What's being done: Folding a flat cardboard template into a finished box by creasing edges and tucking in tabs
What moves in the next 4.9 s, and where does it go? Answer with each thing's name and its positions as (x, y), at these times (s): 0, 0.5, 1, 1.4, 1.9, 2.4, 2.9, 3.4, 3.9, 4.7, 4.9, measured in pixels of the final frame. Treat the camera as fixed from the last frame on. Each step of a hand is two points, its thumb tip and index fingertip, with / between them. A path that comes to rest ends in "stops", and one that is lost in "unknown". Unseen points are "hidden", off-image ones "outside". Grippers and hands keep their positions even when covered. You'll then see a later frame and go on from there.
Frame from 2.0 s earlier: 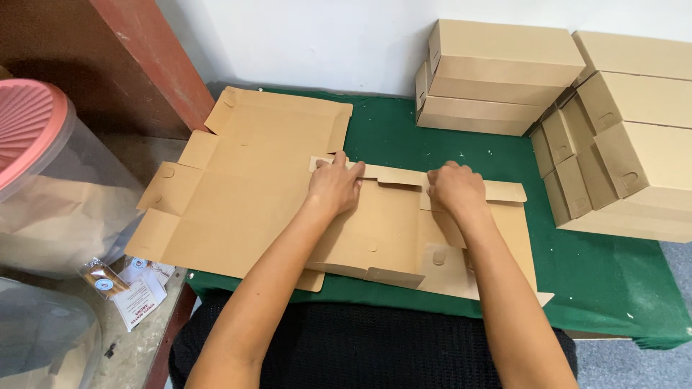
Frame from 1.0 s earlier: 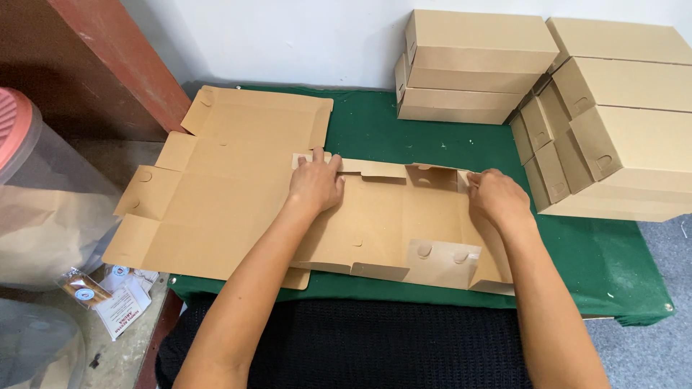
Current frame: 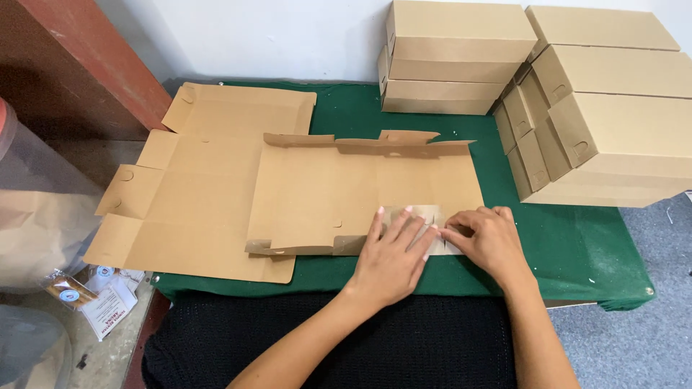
brown cardboard box template: (370, 197) (365, 194) (365, 194) (364, 194) (371, 192) (382, 189) stops
left hand: (425, 257)/(436, 229) (421, 246)/(428, 223) (419, 246)/(435, 222) (432, 255)/(437, 231) (431, 258)/(441, 234) (440, 246)/(445, 213) (392, 314)/(402, 285) (381, 283)/(370, 243) (351, 277)/(342, 239) (318, 259)/(307, 233) (301, 256)/(285, 224)
right hand: (442, 233)/(448, 231) (434, 243)/(445, 228) (446, 257)/(447, 237) (453, 262)/(458, 233) (438, 269)/(454, 238) (434, 264)/(440, 228) (426, 263)/(435, 229) (403, 261)/(407, 227) (368, 261)/(368, 229) (371, 256)/(368, 231) (371, 255)/(368, 231)

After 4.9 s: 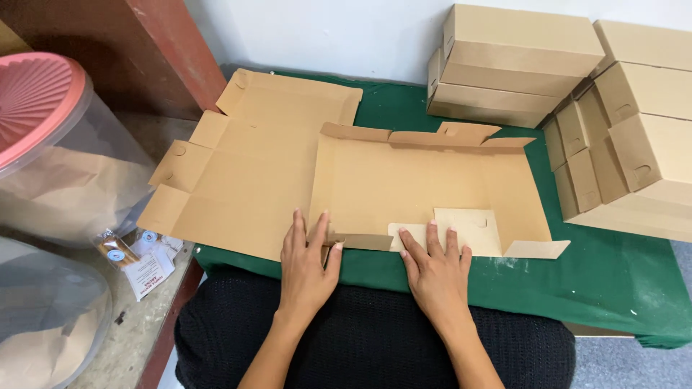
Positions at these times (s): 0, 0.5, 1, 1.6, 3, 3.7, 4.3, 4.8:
brown cardboard box template: (428, 191) (433, 189) (429, 186) (469, 194) (448, 174) (446, 178) (451, 166) (453, 160)
left hand: (337, 246)/(326, 213) (341, 233)/(337, 209) (327, 210)/(316, 174) (373, 148)/(403, 128) (370, 193)/(381, 182) (367, 233)/(359, 187) (378, 201)/(382, 170) (380, 202)/(388, 170)
right hand: (404, 255)/(403, 231) (405, 260)/(406, 237) (492, 273)/(515, 233) (439, 280)/(437, 271) (526, 232)/(519, 210) (510, 270)/(517, 235) (516, 225)/(514, 234) (461, 216)/(479, 194)

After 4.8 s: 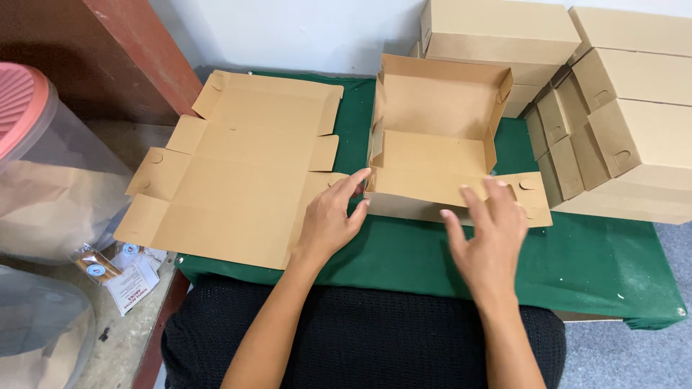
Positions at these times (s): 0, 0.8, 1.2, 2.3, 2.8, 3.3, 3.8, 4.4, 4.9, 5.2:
left hand: (364, 203)/(370, 170) (366, 181)/(366, 175) (351, 186)/(359, 180) (368, 189)/(368, 172) (369, 189)/(371, 174) (362, 191)/(365, 161) (362, 176)/(365, 182) (365, 186)/(370, 189) (358, 186)/(366, 189) (413, 191)/(429, 188)
right hand: (445, 212)/(462, 190) (374, 193)/(371, 187) (376, 187)/(370, 192) (374, 188)/(370, 198) (371, 188)/(372, 201) (377, 188)/(381, 201) (376, 188)/(387, 196) (380, 190)/(386, 199) (503, 171)/(502, 169) (574, 198)/(575, 196)

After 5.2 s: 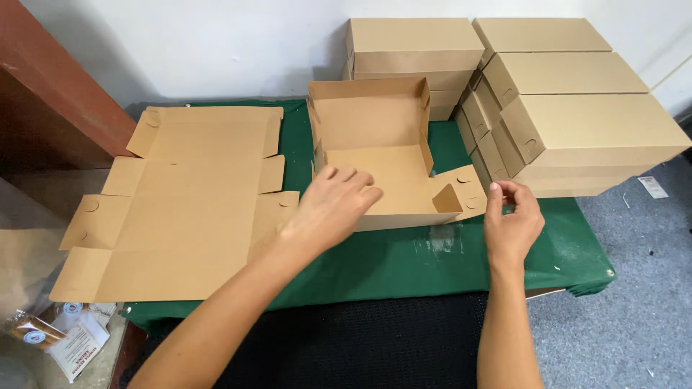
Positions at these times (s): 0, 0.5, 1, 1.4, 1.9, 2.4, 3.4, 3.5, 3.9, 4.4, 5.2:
left hand: (355, 202)/(368, 197) (439, 218)/(463, 205) (439, 200)/(452, 206) (436, 198)/(445, 204) (443, 199)/(447, 205) (445, 200)/(450, 204) (441, 200)/(451, 204) (442, 202)/(453, 202) (440, 203)/(451, 198) (440, 204)/(434, 194) (436, 209)/(429, 211)
right hand: (497, 187)/(497, 186) (473, 203)/(466, 207) (452, 198)/(453, 209) (448, 203)/(451, 212) (448, 203)/(450, 212) (448, 203)/(445, 209) (450, 199)/(444, 206) (449, 200)/(444, 207) (461, 195)/(458, 205) (455, 197)/(453, 208) (453, 201)/(450, 209)

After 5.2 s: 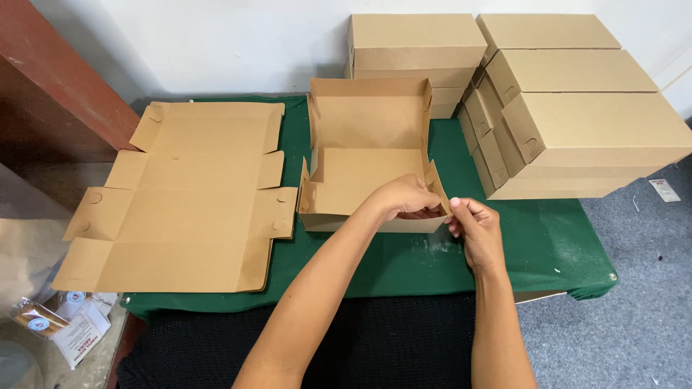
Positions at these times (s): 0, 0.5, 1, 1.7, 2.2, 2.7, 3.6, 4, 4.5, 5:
brown cardboard box template: (371, 162) (371, 162) (372, 164) (373, 164) (373, 163) (371, 166) (372, 165) (371, 166) (371, 190) (370, 185)
left hand: (435, 207)/(428, 209) (439, 208)/(441, 206) (426, 211)/(439, 209) (454, 186)/(440, 192) (437, 193)/(433, 197) (454, 191)/(442, 195) (428, 161)/(431, 159) (413, 169)/(418, 160) (424, 182)/(427, 166) (420, 191)/(424, 165)
right hand: (453, 199)/(449, 208) (456, 197)/(450, 204) (457, 193)/(452, 197) (431, 147)/(435, 152) (434, 155)/(437, 157) (433, 153)/(433, 154) (436, 169)/(440, 170) (442, 181)/(442, 198) (434, 182)/(432, 187) (434, 179)/(434, 186)

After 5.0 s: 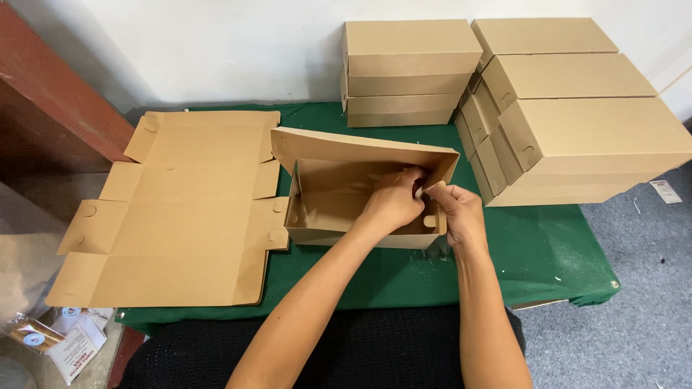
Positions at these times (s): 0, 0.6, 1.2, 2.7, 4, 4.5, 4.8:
left hand: (416, 201)/(419, 174) (416, 200)/(433, 169) (420, 204)/(426, 185) (425, 191)/(421, 187) (369, 198)/(385, 195) (280, 189)/(284, 166) (294, 191)/(297, 147)
right hand: (430, 188)/(430, 195) (429, 186)/(432, 192) (432, 193)/(436, 199) (429, 185)/(429, 187) (441, 182)/(444, 168) (434, 184)/(429, 189) (437, 189)/(436, 198)

